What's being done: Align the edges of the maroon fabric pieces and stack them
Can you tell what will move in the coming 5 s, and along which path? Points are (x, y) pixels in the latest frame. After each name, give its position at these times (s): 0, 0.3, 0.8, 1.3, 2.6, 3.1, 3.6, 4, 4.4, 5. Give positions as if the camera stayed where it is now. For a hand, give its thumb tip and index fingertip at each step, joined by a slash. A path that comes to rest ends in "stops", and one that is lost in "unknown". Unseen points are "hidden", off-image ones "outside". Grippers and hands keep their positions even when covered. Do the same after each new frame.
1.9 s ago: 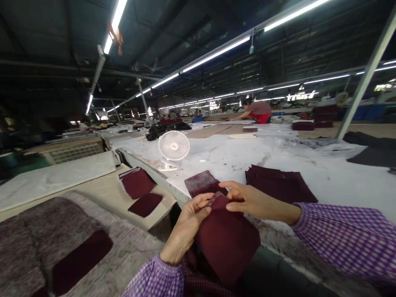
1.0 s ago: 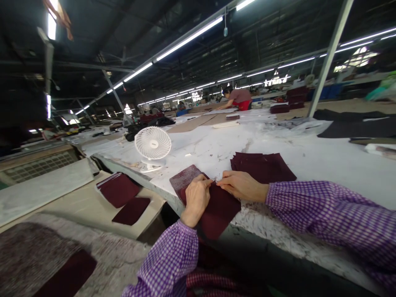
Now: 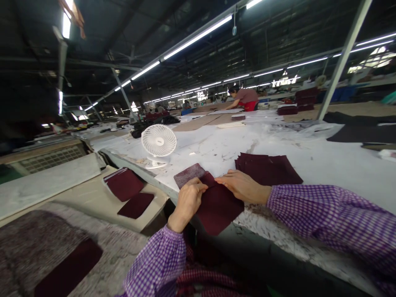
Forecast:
maroon fabric piece: (219, 208) (218, 210) (213, 211) (211, 214) (210, 205) (202, 205) (260, 175) (266, 166) stops
maroon fabric piece: hidden hidden hidden hidden hidden hidden (208, 195) (209, 197) (210, 192) (219, 189)
left hand: (204, 188)/(210, 190) (200, 192)/(207, 193) (196, 194)/(199, 195) (183, 197)/(191, 200) (197, 196)/(193, 195) (189, 190)/(189, 194) (185, 185)/(186, 184) (197, 180)/(198, 180) (194, 172)/(199, 177) (198, 187)/(206, 189)
right hand: (225, 184)/(215, 183) (228, 185)/(215, 186) (221, 188)/(201, 191) (212, 191)/(193, 199) (205, 182)/(209, 184) (203, 181)/(209, 183) (257, 154)/(252, 150) (206, 177)/(207, 174) (209, 174)/(213, 176) (210, 176)/(210, 178)

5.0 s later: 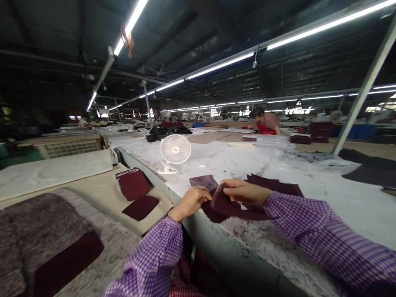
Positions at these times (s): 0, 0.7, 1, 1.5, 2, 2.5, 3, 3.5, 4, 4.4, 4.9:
maroon fabric piece: (233, 205) (225, 222) (229, 229) (229, 226) (230, 227) (231, 226) (230, 223) (226, 228) stops
left hand: (208, 200)/(215, 204) (214, 186)/(217, 192) (223, 195)/(225, 197) (223, 198)/(228, 199) (225, 198)/(229, 201) (224, 196)/(228, 198) (230, 196)/(228, 192) (226, 201)/(229, 201) (224, 201)/(228, 199) (225, 201)/(230, 207) (216, 203)/(221, 205)
right hand: (224, 191)/(223, 193) (219, 193)/(222, 195) (226, 201)/(226, 199) (236, 204)/(231, 205) (237, 204)/(236, 208) (236, 201)/(231, 199) (233, 202)/(233, 205) (236, 199)/(233, 201) (233, 199)/(232, 200) (236, 201)/(233, 204) (234, 204)/(224, 203)

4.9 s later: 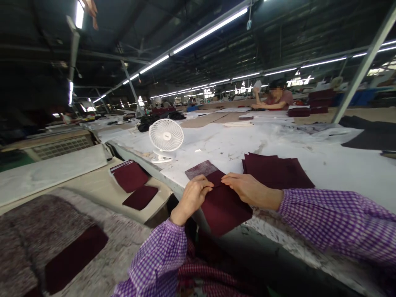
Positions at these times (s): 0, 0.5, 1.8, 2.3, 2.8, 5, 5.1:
maroon fabric piece: (225, 210) (223, 209) (221, 209) (246, 187) (274, 178) (274, 168) (274, 168)
maroon fabric piece: hidden hidden hidden hidden hidden (251, 143) (253, 135)
left hand: (213, 186)/(219, 187) (203, 189)/(209, 190) (191, 190)/(197, 186) (202, 191)/(200, 190) (230, 200)/(227, 200) (215, 204)/(204, 195) (218, 199)/(208, 190)
right hand: (231, 184)/(221, 184) (232, 187)/(214, 188) (217, 188)/(200, 184) (238, 170)/(240, 171) (249, 166)/(241, 164) (258, 133)/(263, 136) (259, 127)/(263, 132)

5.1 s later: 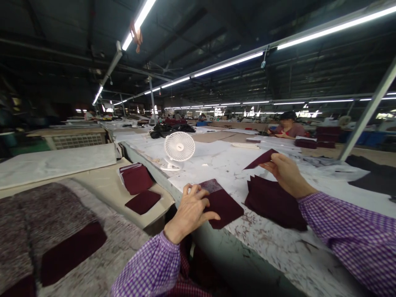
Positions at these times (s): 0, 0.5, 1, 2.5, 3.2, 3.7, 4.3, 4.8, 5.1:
maroon fabric piece: (261, 160) (218, 222) (223, 226) (228, 224) (226, 224) (226, 224) (225, 222) (262, 207) (285, 198)
left hand: (223, 216)/(213, 205) (211, 209)/(207, 191) (220, 195)/(222, 192) (223, 198)/(226, 202) (205, 205)/(207, 207) (199, 205)/(202, 209) (202, 197)/(209, 194) (207, 201)/(213, 207) (218, 209)/(215, 205)
right hand: (267, 154)/(270, 159) (224, 203)/(224, 191) (231, 206)/(224, 191) (240, 205)/(227, 196) (233, 203)/(214, 202) (227, 203)/(204, 205) (220, 208)/(219, 203) unknown

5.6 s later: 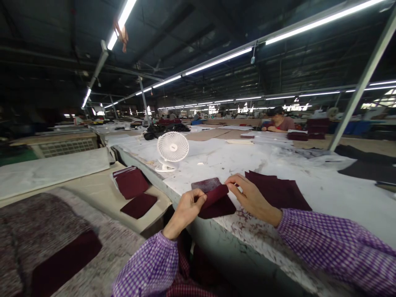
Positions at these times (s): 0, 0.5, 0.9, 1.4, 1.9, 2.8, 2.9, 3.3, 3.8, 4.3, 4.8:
maroon fabric piece: (214, 198) (215, 194) (163, 177) (225, 204) (223, 220) stops
left hand: (207, 195)/(205, 203) (211, 195)/(212, 200) (161, 174)/(161, 174) (229, 215)/(229, 217) (220, 192)/(222, 191) (217, 194)/(223, 192) (218, 194)/(224, 193) (220, 194)/(225, 197) (218, 195)/(223, 194) (207, 197)/(210, 201) (207, 199)/(210, 201)
right hand: (228, 186)/(225, 187) (224, 192)/(222, 195) (219, 206)/(213, 198) (226, 192)/(224, 188) (225, 199)/(220, 182) (229, 197)/(225, 196) (229, 197)/(225, 196) (230, 198)/(225, 196) (231, 197)/(222, 185) (231, 196)/(220, 194) (229, 198)/(212, 199)

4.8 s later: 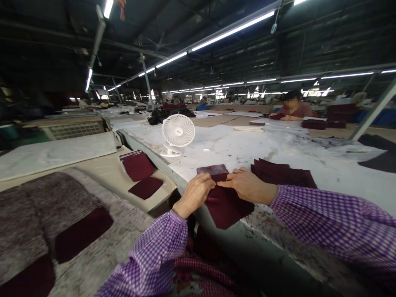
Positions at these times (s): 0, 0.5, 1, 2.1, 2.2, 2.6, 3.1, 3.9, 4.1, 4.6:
maroon fabric piece: (228, 205) (222, 209) (218, 211) (259, 189) (283, 187) (301, 177) stops
maroon fabric piece: (220, 190) (220, 190) (220, 190) (220, 190) (220, 190) (224, 189) (220, 188) (233, 188) (226, 182) (171, 166)
left hand: (214, 186)/(216, 188) (205, 189)/(208, 188) (200, 188)/(201, 190) (220, 202)/(217, 184) (225, 210)/(222, 189) (210, 193)/(217, 194) (207, 185)/(209, 192) (228, 183)/(222, 195) (222, 175)/(216, 187) (164, 155)/(165, 166)
right hand: (236, 186)/(218, 185) (233, 185)/(211, 186) (225, 187)/(203, 192) (252, 173)/(249, 173) (272, 167)/(265, 164) (241, 191)/(234, 186) (226, 183)/(225, 181) (231, 174)/(230, 181) (228, 175)/(230, 177) (226, 192)/(224, 185)

